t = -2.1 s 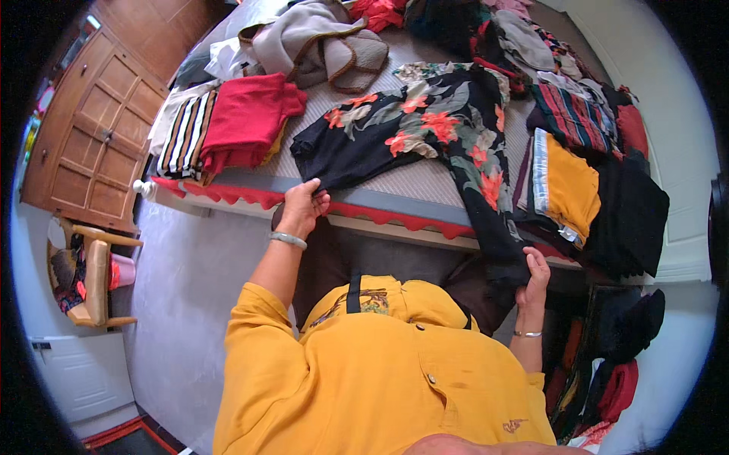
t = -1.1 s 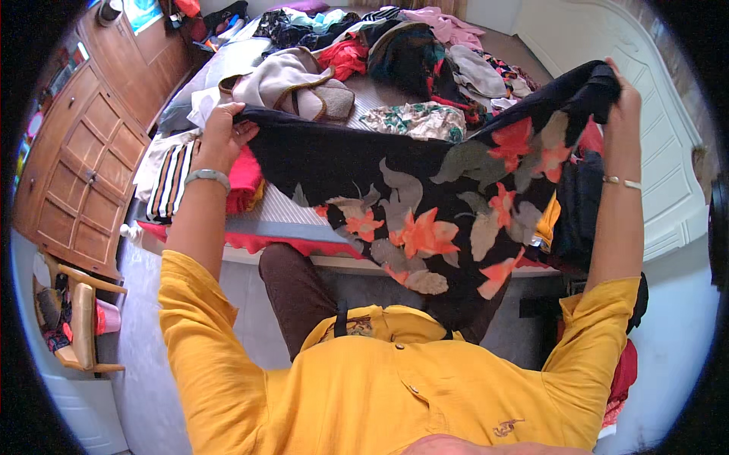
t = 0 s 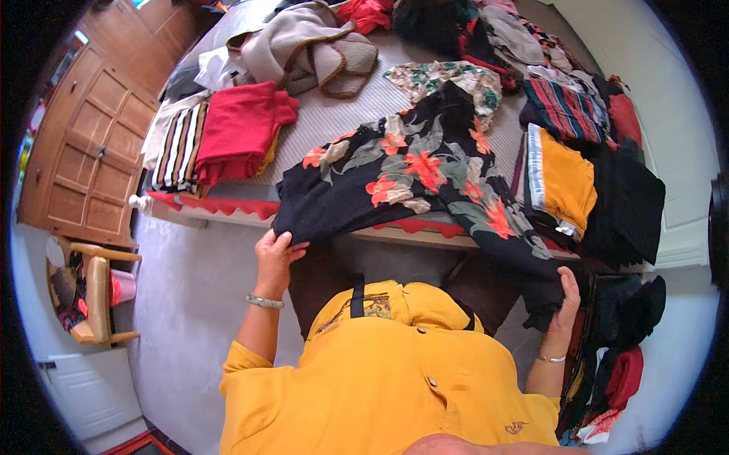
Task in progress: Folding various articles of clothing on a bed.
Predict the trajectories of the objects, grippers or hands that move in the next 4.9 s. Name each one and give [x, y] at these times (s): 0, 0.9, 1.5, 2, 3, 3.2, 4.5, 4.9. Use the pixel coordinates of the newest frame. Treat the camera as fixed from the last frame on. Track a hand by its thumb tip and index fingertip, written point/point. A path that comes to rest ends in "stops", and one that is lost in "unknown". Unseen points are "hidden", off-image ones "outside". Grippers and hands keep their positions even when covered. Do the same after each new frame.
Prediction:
black pants with orange flowers: [419, 171] [413, 166] [422, 168] [392, 156] [386, 156] [382, 160] [381, 162] [377, 166]
left hand: [291, 233]/[297, 227] [279, 177]/[275, 176] [364, 189]/[366, 164] [379, 198]/[382, 175] [436, 110]/[452, 106] [433, 106]/[440, 101] [425, 122]/[427, 115] [420, 145]/[418, 139]
right hand: [565, 273]/[561, 268] [552, 270]/[549, 265] [586, 205]/[577, 197] [459, 66]/[452, 63] [480, 96]/[469, 91] [479, 97]/[470, 92] [454, 111]/[455, 104] [443, 142]/[440, 120]

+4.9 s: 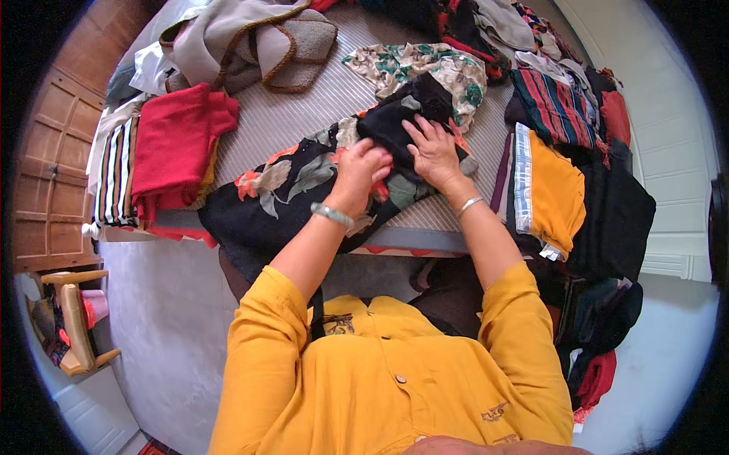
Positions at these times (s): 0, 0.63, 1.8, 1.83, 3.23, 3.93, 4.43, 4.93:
black pants with orange flowers: [333, 176] [330, 179] [330, 185] [329, 186] [313, 197] [344, 181] [361, 165] [364, 160]
left hand: [383, 152]/[381, 141] [337, 224]/[337, 206] [243, 228]/[239, 235] [242, 226]/[241, 232] [235, 206]/[245, 195] [245, 160]/[239, 135] [273, 159]/[264, 138] [273, 147]/[273, 139]
right hand: [411, 143]/[407, 118] [394, 164]/[390, 137] unknown

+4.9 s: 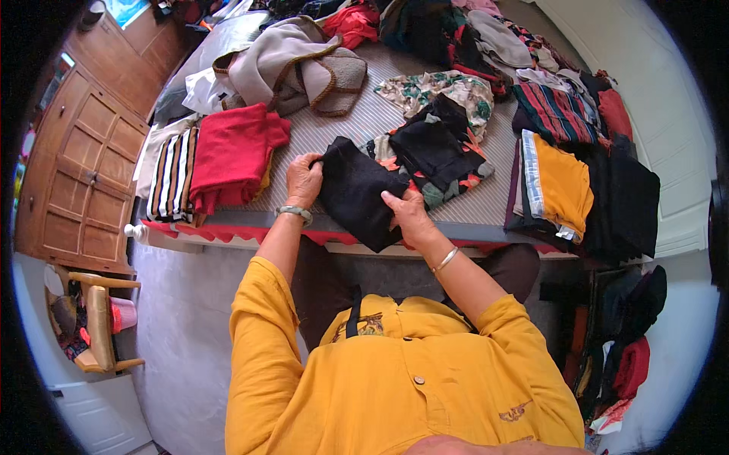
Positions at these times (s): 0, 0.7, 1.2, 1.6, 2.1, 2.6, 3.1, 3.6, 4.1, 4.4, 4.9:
black pants with orange flowers: [401, 168] [407, 167] [409, 170] [410, 166] [409, 164] [440, 152] [436, 153] [433, 148] [424, 152] [426, 166] [436, 187]
left hand: [323, 160]/[322, 154] [349, 181]/[334, 157] [342, 179]/[319, 164] [345, 174]/[328, 171] [330, 180]/[315, 167] [390, 113]/[377, 91] [412, 173]/[404, 146] [416, 182]/[410, 155] [414, 180]/[394, 150] [415, 176]/[407, 174] [428, 192]/[430, 184]
right hand: [385, 189]/[384, 195] [426, 192]/[424, 197] [429, 203]/[441, 192] [380, 249]/[373, 219] [375, 237]/[364, 222] [437, 171]/[432, 164] [467, 162]/[481, 149] [451, 175]/[464, 157] [445, 178]/[460, 159] [448, 183]/[449, 172] [463, 194]/[455, 184]

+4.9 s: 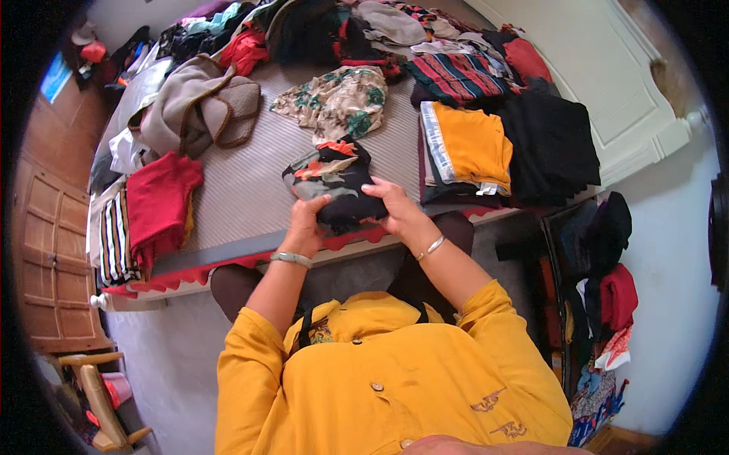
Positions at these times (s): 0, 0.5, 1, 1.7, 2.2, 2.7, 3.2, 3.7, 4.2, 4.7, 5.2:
black pants with orange flowers: [334, 185] [471, 80] [460, 137] [457, 145] [457, 147] [456, 144] [457, 144] [469, 142] stops
left hand: [330, 192]/[332, 185] [461, 88]/[456, 76] [447, 150]/[437, 135] [267, 220]/[254, 201] [267, 224]/[253, 204] [268, 216]/[253, 195] [266, 192]/[253, 171] [265, 187]/[253, 166] [273, 187]/[259, 166] [320, 123]/[300, 106] [318, 113]/[307, 100]
right hand: [366, 184]/[359, 177] [502, 96]/[505, 80] [491, 152]/[501, 135] [466, 136]/[471, 118] [468, 140]/[472, 121] [466, 138]/[472, 119] [468, 141]/[473, 121] [391, 111]/[395, 88] [336, 132]/[336, 111] [341, 132]/[339, 111] [332, 124]/[328, 110]

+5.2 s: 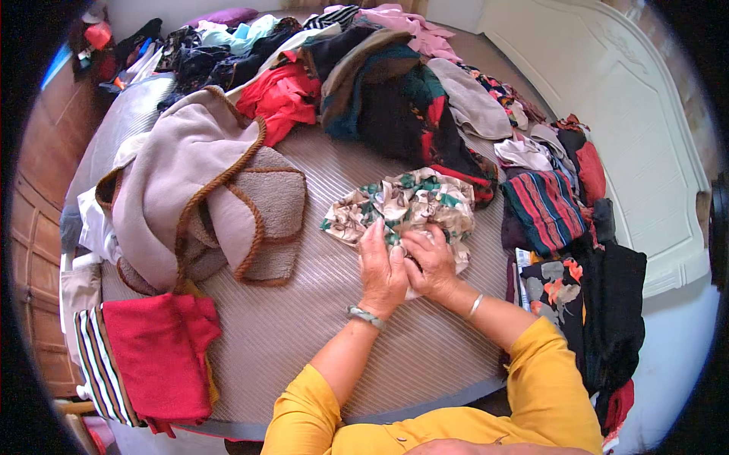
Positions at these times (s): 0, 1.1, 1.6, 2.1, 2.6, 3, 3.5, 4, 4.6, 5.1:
cream garment with green flowers: [404, 216] [404, 243] [441, 277] stops
brown garment with teal trim: [355, 77] [404, 116] [388, 261] [445, 368] stops
red floral jacket with black lining: [416, 123] [416, 123] [416, 123] [374, 147] [373, 246] [375, 241] [363, 248] [370, 286] [382, 405] [378, 394]
left hand: [396, 246]/[380, 219] [356, 233]/[339, 216] [363, 225]/[370, 199] [357, 229]/[370, 210] [305, 340]/[319, 326] [310, 279]/[324, 261] [255, 333]/[262, 314] [338, 391]/[318, 364] outside/[378, 438] unknown
right hand: [409, 260]/[406, 239] [383, 180]/[383, 170] [398, 343]/[383, 328] [378, 236]/[370, 223] [403, 349]/[382, 335] [380, 326]/[364, 315] [361, 305]/[351, 294] [357, 369]/[353, 362] [431, 394]/[439, 380] [609, 204]/[606, 188]

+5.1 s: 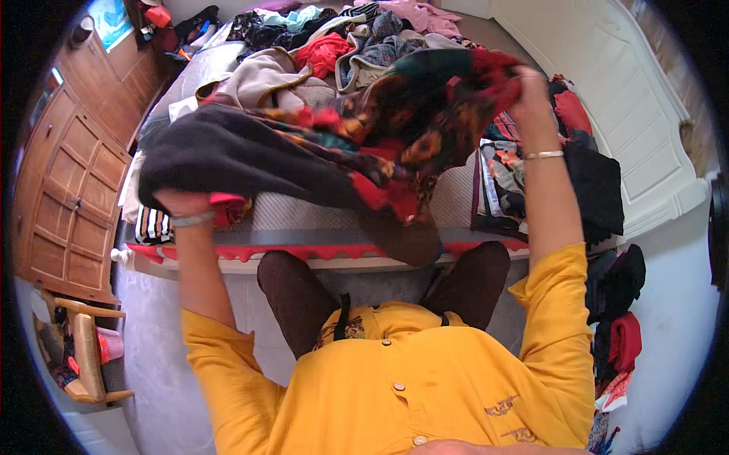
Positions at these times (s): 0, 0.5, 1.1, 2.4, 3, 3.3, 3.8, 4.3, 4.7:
red floral jacket with black lining: [353, 142] [332, 198] [331, 199] [318, 37] [343, 180] [353, 186] stops
left hand: [154, 170]/[169, 143] [273, 254]/[272, 248] [330, 257]/[326, 252] outside [194, 198]/[201, 193] [245, 280]/[249, 277] [341, 274]/[350, 274] [329, 262]/[345, 260] [323, 263]/[334, 265]
right hand: [505, 68]/[503, 61] [470, 238]/[460, 238] [460, 258]/[450, 250] [598, 20]/[580, 4] [462, 232]/[447, 227] [447, 269]/[436, 269] [432, 254]/[419, 245] [418, 297]/[402, 284] [422, 302]/[408, 285]

